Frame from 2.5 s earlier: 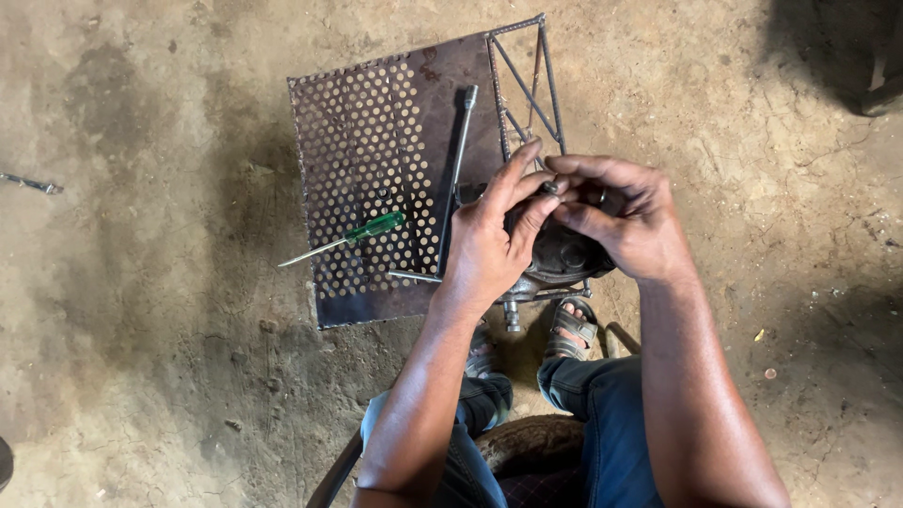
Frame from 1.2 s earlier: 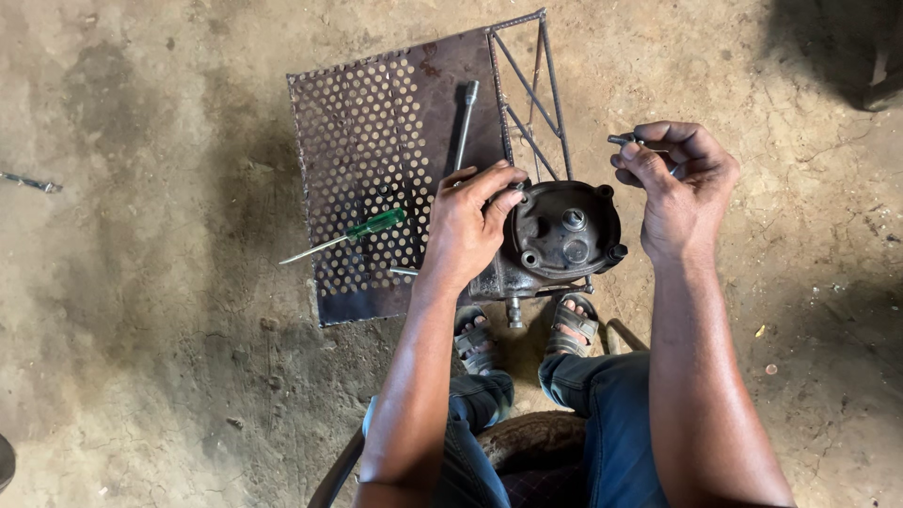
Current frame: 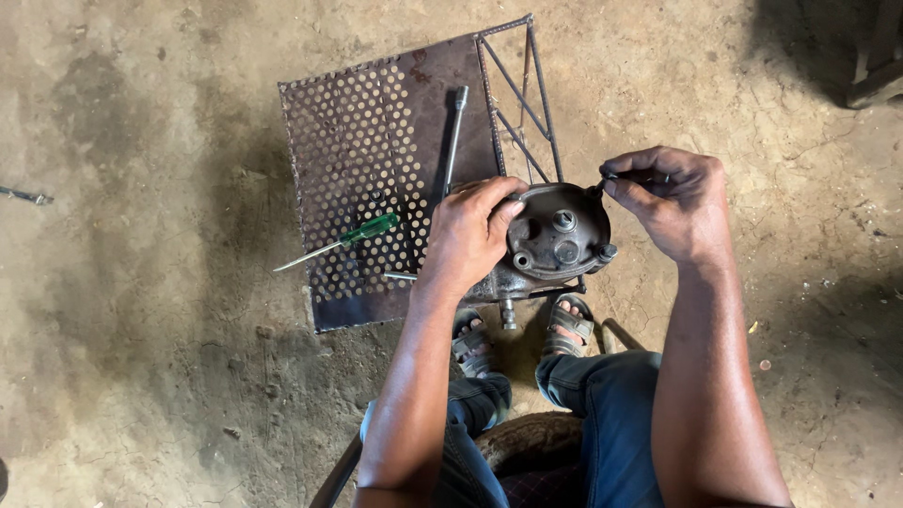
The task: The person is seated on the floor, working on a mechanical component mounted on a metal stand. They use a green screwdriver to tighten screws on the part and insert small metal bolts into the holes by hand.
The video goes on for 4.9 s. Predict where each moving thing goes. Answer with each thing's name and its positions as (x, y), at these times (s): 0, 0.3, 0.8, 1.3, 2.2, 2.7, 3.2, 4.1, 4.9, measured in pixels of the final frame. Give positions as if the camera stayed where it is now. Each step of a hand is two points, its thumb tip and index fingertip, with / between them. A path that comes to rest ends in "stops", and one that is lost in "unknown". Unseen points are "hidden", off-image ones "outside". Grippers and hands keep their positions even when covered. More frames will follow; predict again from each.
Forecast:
right hand: (610, 182)/(612, 167) (609, 191)/(607, 175) (601, 202)/(596, 180) (594, 202)/(600, 178) (594, 201)/(598, 181) (592, 204)/(597, 181) (595, 207)/(597, 184) (595, 204)/(595, 184) (587, 203)/(598, 188)

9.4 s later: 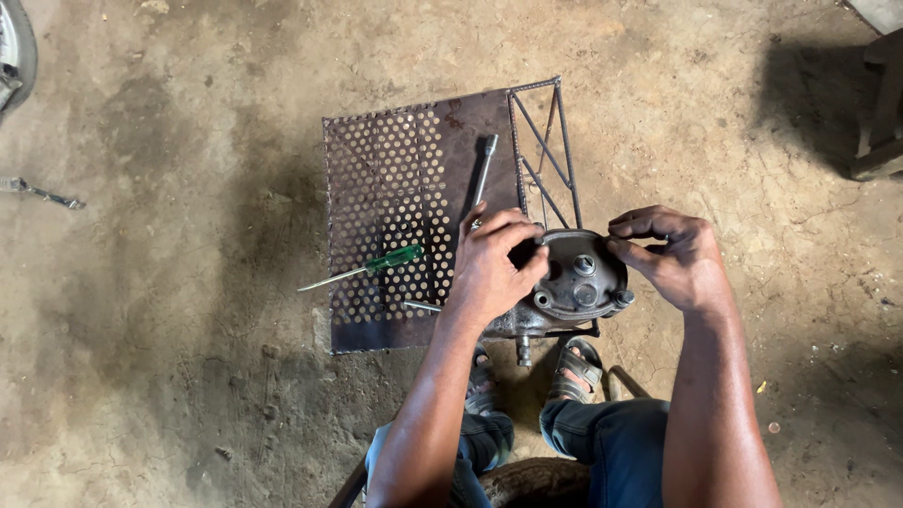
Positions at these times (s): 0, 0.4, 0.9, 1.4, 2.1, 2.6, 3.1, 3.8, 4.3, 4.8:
left hand: (547, 252)/(538, 237) (543, 253)/(539, 240) (542, 252)/(538, 237) (544, 248)/(533, 239) (544, 247)/(534, 239) (545, 246)/(535, 238) (540, 245)/(536, 238) (554, 257)/(550, 241) (410, 197)/(406, 186) (423, 201)/(413, 193)
right hand: (610, 246)/(615, 233) (611, 247)/(613, 232) (612, 247)/(617, 234) (613, 247)/(617, 232) (615, 247)/(616, 232) (613, 248)/(610, 231) (611, 247)/(611, 232) (609, 236)/(608, 225) (663, 240)/(651, 242) (682, 225)/(669, 231)

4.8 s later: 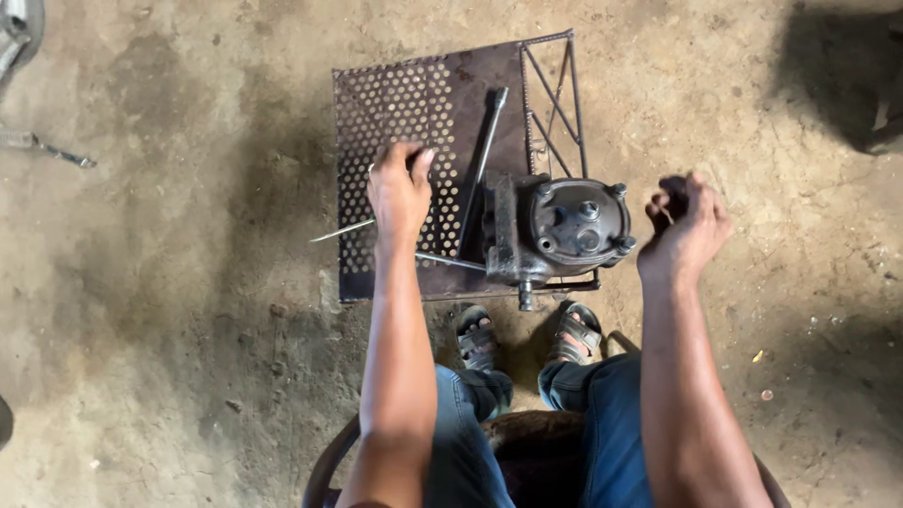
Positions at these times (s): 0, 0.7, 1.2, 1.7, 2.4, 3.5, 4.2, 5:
left hand: (434, 156)/(424, 148) (595, 214)/(590, 183) (606, 224)/(596, 201) (605, 224)/(598, 201) (609, 232)/(604, 192) (577, 212)/(595, 185) (596, 231)/(587, 203) (589, 227)/(599, 201)
right hand: (696, 174)/(682, 181) (682, 164)/(674, 172) (672, 167)/(665, 170) (665, 167)/(659, 168) (662, 169)/(656, 169) (651, 181)/(649, 178) (633, 269)/(625, 240) (625, 261)/(637, 248)

